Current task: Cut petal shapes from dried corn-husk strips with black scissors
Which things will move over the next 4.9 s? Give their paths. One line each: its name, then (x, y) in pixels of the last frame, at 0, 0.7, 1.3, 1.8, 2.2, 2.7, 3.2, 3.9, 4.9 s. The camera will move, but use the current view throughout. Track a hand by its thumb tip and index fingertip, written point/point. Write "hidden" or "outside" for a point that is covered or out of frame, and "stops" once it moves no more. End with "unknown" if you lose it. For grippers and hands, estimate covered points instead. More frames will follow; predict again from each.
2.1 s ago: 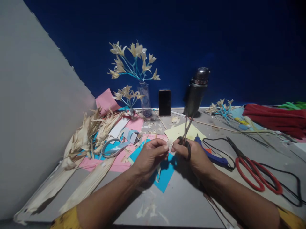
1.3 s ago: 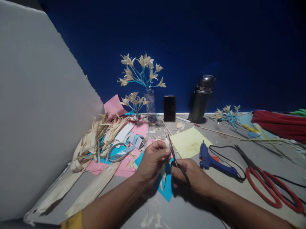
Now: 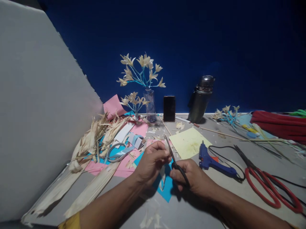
black scissors: (174, 162) (174, 161) (191, 144) (193, 147) (192, 148) (191, 146) (196, 142) (192, 145) (191, 143)
small corn-husk petal piece: (167, 151) (167, 151) (175, 155) (177, 159) (178, 165) (178, 161) (177, 156) (178, 155) (179, 164)
left hand: (170, 154)/(164, 153) (170, 155)/(164, 153) (176, 162)/(172, 159) (180, 163)/(174, 164) (180, 169)/(172, 168) (180, 168)/(171, 169) (178, 161)/(174, 161) (177, 159)/(173, 161) (179, 166)/(175, 166)
right hand: (167, 173)/(178, 186) (167, 173)/(180, 189) (177, 158)/(180, 153) (177, 160)/(181, 155) (178, 163)/(182, 157) (178, 162)/(183, 160) (181, 152)/(187, 154) (178, 158)/(181, 153) (183, 160)/(183, 157)

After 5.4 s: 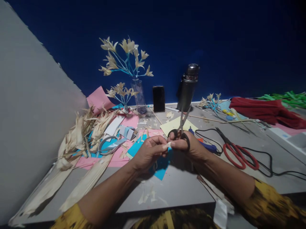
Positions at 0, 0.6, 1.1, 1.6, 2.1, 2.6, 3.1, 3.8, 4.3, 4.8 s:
black scissors: (181, 129) (185, 122) (182, 127) (211, 108) (213, 105) (204, 110) (181, 129) (186, 122) (179, 128) (177, 130)
small corn-husk petal piece: (168, 145) (164, 143) (169, 141) (164, 117) (167, 116) (170, 116) stops
wide dried corn-husk strip: (155, 155) (155, 155) (155, 155) (155, 155) (155, 155) (155, 155) (155, 155) (162, 130) (163, 146) (159, 153)
left hand: (168, 147)/(164, 148) (166, 144)/(162, 145) (168, 144)/(165, 145) (167, 120)/(161, 121) (166, 113)/(166, 113) (154, 110)/(152, 111) (159, 153)/(160, 158) (155, 136)/(152, 140) (163, 144)/(159, 147) (160, 149)/(160, 149)
right hand: (170, 144)/(171, 140) (175, 135)/(176, 133) (169, 140)/(173, 135) (193, 116)/(196, 120) (197, 111)/(198, 113) (192, 119)/(189, 121) (174, 144)/(174, 147) (174, 130)/(174, 127) (170, 137)/(173, 138) (168, 142)/(170, 139)

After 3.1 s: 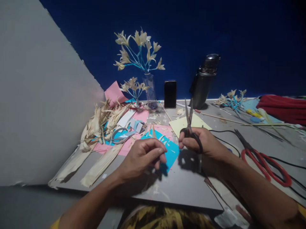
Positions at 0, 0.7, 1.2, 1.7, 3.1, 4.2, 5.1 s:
black scissors: (189, 126) (196, 119) (188, 126) (186, 127) (186, 126) (182, 131) (190, 124)
wide dried corn-husk strip: (153, 133) (168, 126) (168, 142) (164, 148) (161, 153) (170, 146) (142, 135)
left hand: (164, 148)/(164, 153) (161, 131)/(158, 134) (169, 140)/(165, 142) (166, 145)/(166, 145) (168, 146)/(164, 146) (170, 147)/(169, 148) (149, 132)/(147, 134)
right hand: (179, 141)/(180, 144) (182, 127)/(183, 124) (177, 134)/(180, 135) (174, 138)/(177, 136) (176, 139)/(178, 135) (172, 143)/(174, 139) (179, 133)/(181, 132)

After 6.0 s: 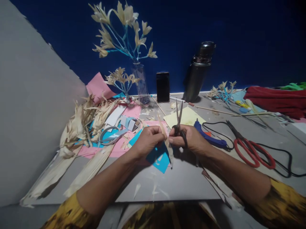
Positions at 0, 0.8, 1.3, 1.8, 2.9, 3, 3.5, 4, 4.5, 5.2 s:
black scissors: (178, 128) (185, 123) (185, 122) (182, 123) (167, 138) (167, 138) (167, 138) (170, 137) (173, 140) (175, 140)
narrow dried corn-husk strip: (167, 140) (171, 133) (172, 134) (171, 130) (158, 121) (158, 121) (157, 126) (162, 114) (162, 121) (162, 128)
left hand: (166, 139)/(163, 142) (177, 142)/(169, 144) (176, 142)/(168, 144) (174, 140)/(166, 143) (163, 127)/(158, 132) (162, 127)/(158, 133) (161, 127)/(158, 133) (156, 127)/(151, 132) (154, 129)/(149, 132) (157, 135)/(150, 138)
right hand: (167, 141)/(171, 137) (172, 136)/(176, 131) (174, 135)/(176, 131) (170, 137)/(175, 133) (160, 150)/(167, 163) (160, 149)/(167, 164) (161, 149)/(172, 162) (164, 145)/(173, 160) (167, 151)/(177, 161) (174, 157)/(183, 160)

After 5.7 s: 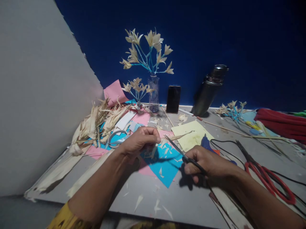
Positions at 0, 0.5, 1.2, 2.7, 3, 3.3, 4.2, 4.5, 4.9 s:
black scissors: (183, 154) (183, 157) (183, 162) (182, 167) (192, 137) (193, 139) (196, 140) (198, 138) (195, 140)
narrow dried corn-husk strip: (170, 139) (167, 144) (167, 152) (161, 153) (168, 147) (177, 154) (179, 156) (177, 154) (181, 151)
left hand: (162, 140)/(156, 142) (162, 146)/(156, 147) (163, 150)/(157, 150) (160, 157)/(154, 155) (171, 144)/(165, 147) (184, 154)/(177, 157) (185, 161)/(177, 159) (181, 162)/(172, 158) (184, 156)/(176, 157)
right hand: (184, 173)/(194, 176) (187, 176)/(194, 179) (187, 182)/(192, 182) (182, 185)/(191, 186) (180, 152)/(182, 147) (179, 157)/(182, 149) (182, 155)/(184, 150) (185, 153)/(186, 149) (181, 155)/(183, 152)

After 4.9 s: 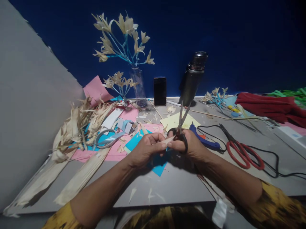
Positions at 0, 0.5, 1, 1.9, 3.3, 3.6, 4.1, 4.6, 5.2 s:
black scissors: (179, 129) (182, 126) (182, 125) (183, 123) (182, 127) (180, 127) (180, 126) (176, 130) (183, 126)
narrow dried corn-husk strip: (167, 141) (166, 139) (166, 143) (170, 142) (166, 138) (167, 141) (159, 140) (152, 132) (165, 138)
left hand: (169, 145)/(163, 148) (167, 144)/(162, 147) (168, 146)/(162, 148) (168, 144)/(164, 144) (167, 142)/(161, 144) (170, 143)/(164, 145) (161, 133)/(156, 136) (155, 129)/(149, 132) (163, 137)/(158, 140)
right hand: (166, 145)/(170, 142) (170, 143)/(171, 138) (171, 141)/(171, 135) (172, 137)/(174, 133) (167, 141)/(171, 136) (167, 143)/(171, 137) (169, 141)/(174, 137) (164, 144)/(167, 139) (170, 141)/(173, 136)

